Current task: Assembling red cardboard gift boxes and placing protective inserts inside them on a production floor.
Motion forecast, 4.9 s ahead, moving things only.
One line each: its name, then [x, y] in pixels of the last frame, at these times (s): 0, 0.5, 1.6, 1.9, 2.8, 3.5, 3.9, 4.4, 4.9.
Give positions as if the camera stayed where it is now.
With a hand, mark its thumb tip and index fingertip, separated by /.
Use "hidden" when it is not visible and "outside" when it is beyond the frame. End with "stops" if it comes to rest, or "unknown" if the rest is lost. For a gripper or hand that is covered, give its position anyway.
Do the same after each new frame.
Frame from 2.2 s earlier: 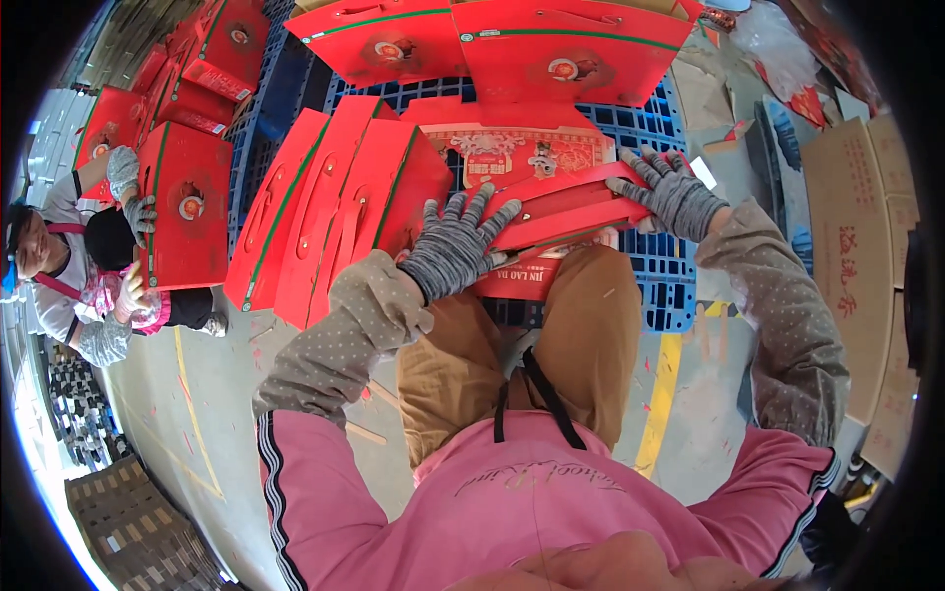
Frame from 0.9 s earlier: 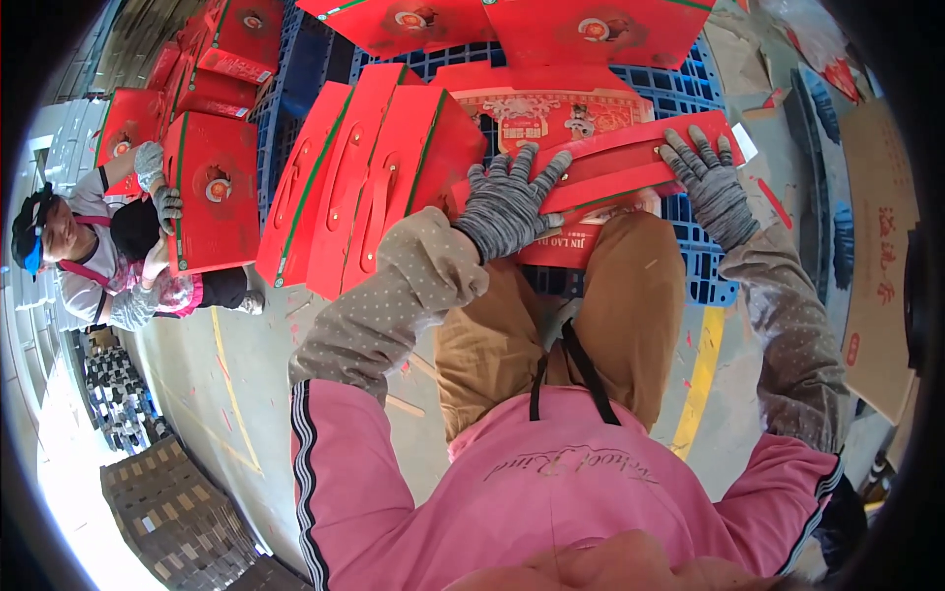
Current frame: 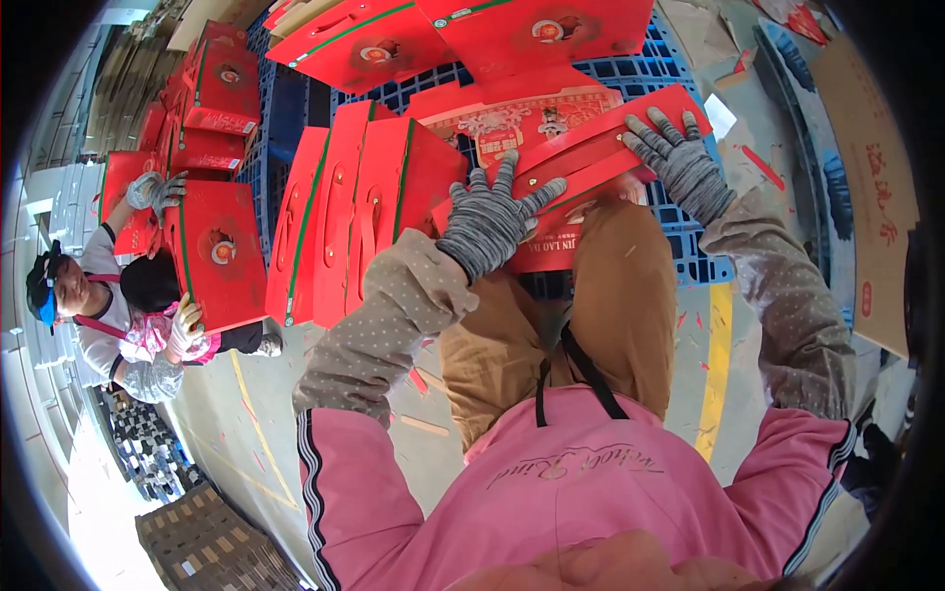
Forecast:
red cardboard gift box with handle: [579, 163] [576, 163] [578, 165] [581, 169] [548, 160] [562, 184] [583, 165] [577, 157] [580, 157]
left hand: [534, 227]/[557, 182] [527, 217]/[550, 180] [529, 224]/[550, 176] [535, 222]/[559, 175] [625, 183]/[616, 137] [622, 112]/[610, 77] [664, 158]/[676, 134] [644, 169]/[661, 125] [647, 164]/[665, 127]
right hand: [659, 164]/[627, 134] [654, 164]/[624, 133] [656, 167]/[627, 132] [662, 163]/[633, 135] [650, 140]/[635, 116] [424, 118]/[412, 102] [677, 183]/[679, 169] [683, 156]/[688, 145] [686, 147]/[693, 139]

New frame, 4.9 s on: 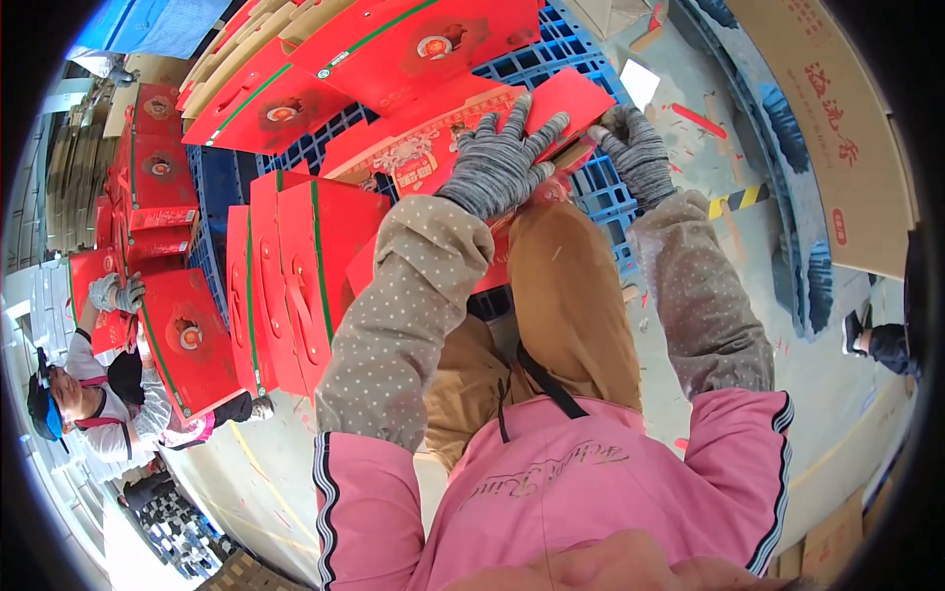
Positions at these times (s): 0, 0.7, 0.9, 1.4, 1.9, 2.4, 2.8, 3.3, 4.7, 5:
red cardboard gift box with handle: [481, 177] [481, 178] [482, 184] [477, 182] [477, 184] [478, 182] [479, 185] [480, 183] [470, 200] [468, 207]
left hand: [550, 165]/[562, 120] [545, 183]/[560, 121] [550, 194]/[562, 125] [554, 168]/[556, 131] [556, 166]/[558, 130] [555, 166]/[558, 129] [558, 166]/[556, 131] [564, 168]/[557, 130] [430, 283]/[413, 228] [436, 294]/[425, 237]
right hand: [592, 132]/[599, 121] [598, 135]/[587, 115] [596, 168]/[587, 144] [573, 159]/[577, 150] [573, 149]/[580, 147] [578, 147]/[585, 145] [583, 149]/[585, 149] [578, 144]/[589, 136] [477, 233]/[433, 221] [487, 259]/[437, 232]

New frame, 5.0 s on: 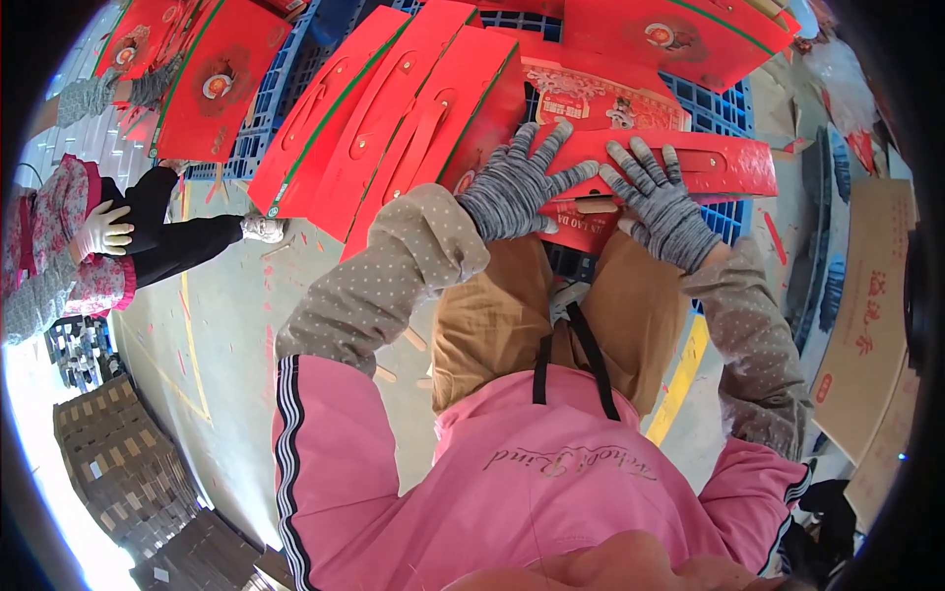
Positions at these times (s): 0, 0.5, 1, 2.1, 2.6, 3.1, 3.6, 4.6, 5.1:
red cardboard gift box with handle: [647, 171] [653, 169] [648, 170] [649, 171] [653, 164] [631, 162] [537, 100] [546, 82] [549, 71]
red cardboard gift box with handle: [667, 34] [667, 34] [667, 34] [667, 34] [667, 34] [667, 34] [667, 34] [704, 175] [693, 171]
left hand: [558, 219]/[591, 165] [578, 197]/[596, 165] [583, 205]/[594, 166] [594, 213]/[591, 157] [580, 200]/[582, 146] [562, 239]/[575, 175] [520, 227]/[531, 168] [519, 194]/[523, 141] [590, 158]/[594, 136]
right hand: [623, 222]/[604, 169] [597, 220]/[606, 214] [607, 199]/[617, 198] [606, 202]/[604, 175] [602, 198]/[601, 172] [644, 185]/[654, 168] [643, 5]/outside [721, 213]/[723, 212] [720, 193]/[717, 173]

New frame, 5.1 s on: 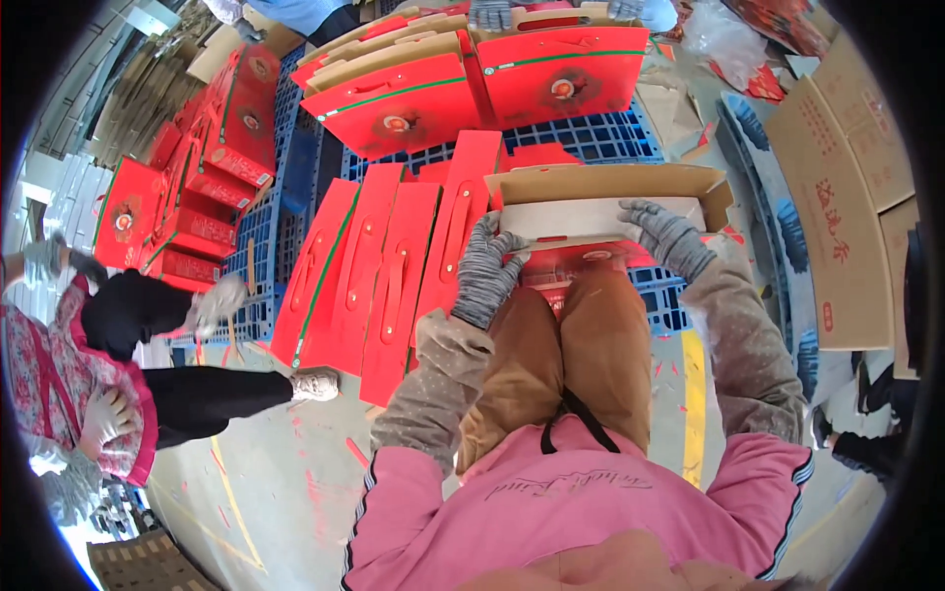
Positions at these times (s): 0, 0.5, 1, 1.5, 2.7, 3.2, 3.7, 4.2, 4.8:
red cardboard gift box with handle: [605, 225] [614, 231] [606, 221] [609, 243] [607, 233] [616, 241] [612, 242] [603, 235] [616, 232]
left hand: [522, 257]/[518, 238] [521, 277]/[518, 261] [512, 246]/[510, 227] [526, 256]/[539, 241] [509, 199]/[502, 176] [518, 205]/[515, 185] [523, 186]/[529, 188] [541, 277]/[555, 227] [572, 237]/[587, 191]
right hand: [628, 232]/[621, 217] [656, 211]/[653, 195] [717, 236]/[704, 225] [686, 247]/[685, 233] [708, 236]/[715, 213] [725, 220]/[718, 213] [722, 281]/[717, 257] [692, 271]/[697, 245] [674, 252]/[667, 215]

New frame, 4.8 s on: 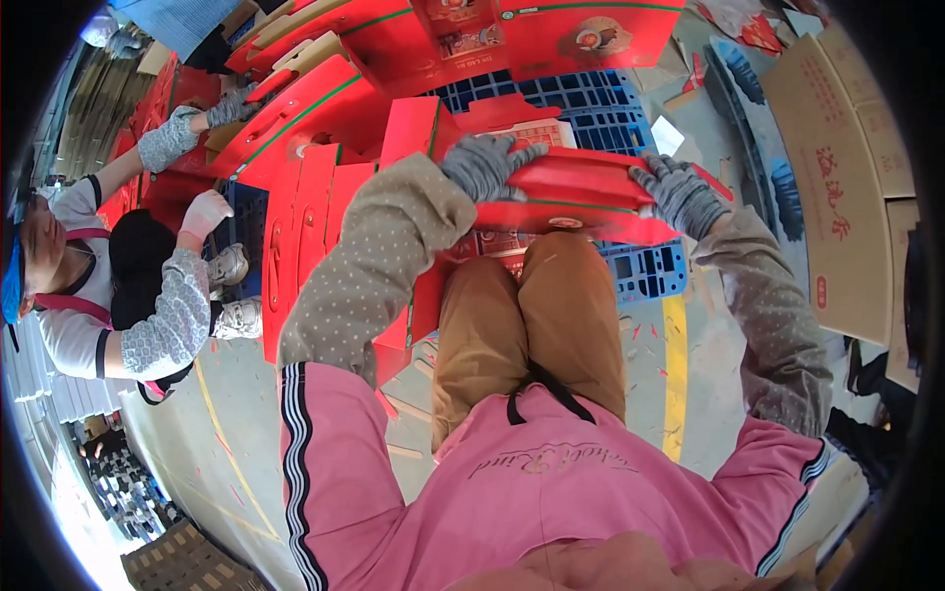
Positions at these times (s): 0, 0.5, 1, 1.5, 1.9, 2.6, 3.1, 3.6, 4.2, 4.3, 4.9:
right hand: [646, 216]/[639, 174] [644, 228]/[634, 180] [644, 229]/[634, 183] [637, 224]/[630, 181] [657, 265]/[665, 225] [676, 242]/[682, 232] [686, 227]/[690, 226] [681, 229]/[687, 226] [665, 231]/[667, 229] [660, 226]/[662, 231] [664, 220]/[673, 223]

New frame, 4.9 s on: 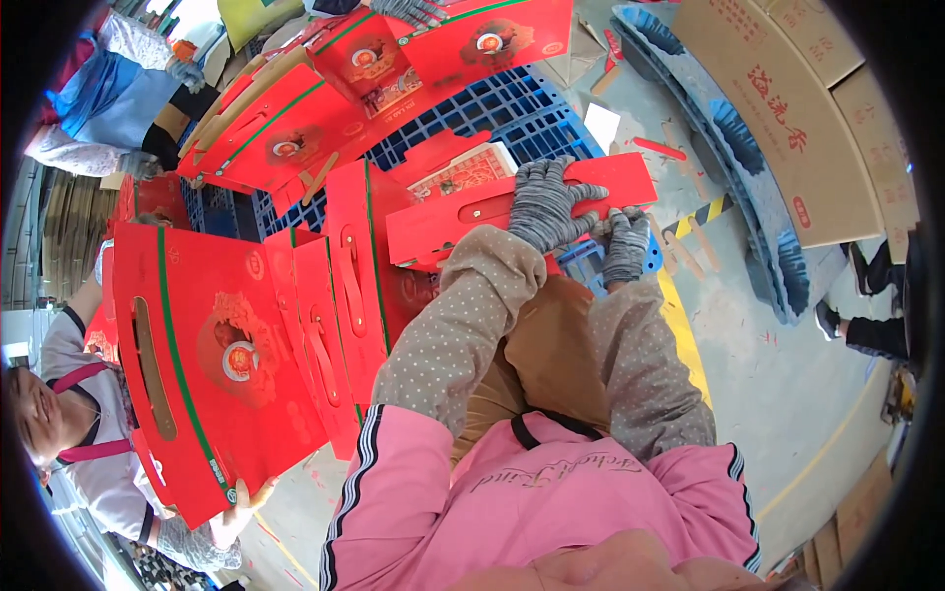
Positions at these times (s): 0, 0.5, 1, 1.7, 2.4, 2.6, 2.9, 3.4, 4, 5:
red cardboard gift box with handle: [520, 210] [521, 209] [528, 217] [517, 222] [522, 219] [520, 218] [518, 215] [522, 222] [538, 221] [416, 212]
left hand: [594, 221]/[597, 190] [594, 204]/[586, 163] [472, 280]/[477, 233] [466, 282]/[474, 242] [476, 285]/[471, 243] [474, 281]/[468, 241] [473, 276]/[470, 241] [485, 285]/[474, 241] [491, 289]/[484, 234] [481, 268]/[468, 233]
right hand: [613, 208]/[623, 208] [622, 185]/[619, 170] [523, 256]/[504, 233] [519, 278]/[505, 252] [498, 261]/[507, 267] [491, 260]/[502, 263] [494, 253]/[507, 253] [505, 269]/[490, 253] [614, 163]/[652, 134] [369, 139]/[360, 108]

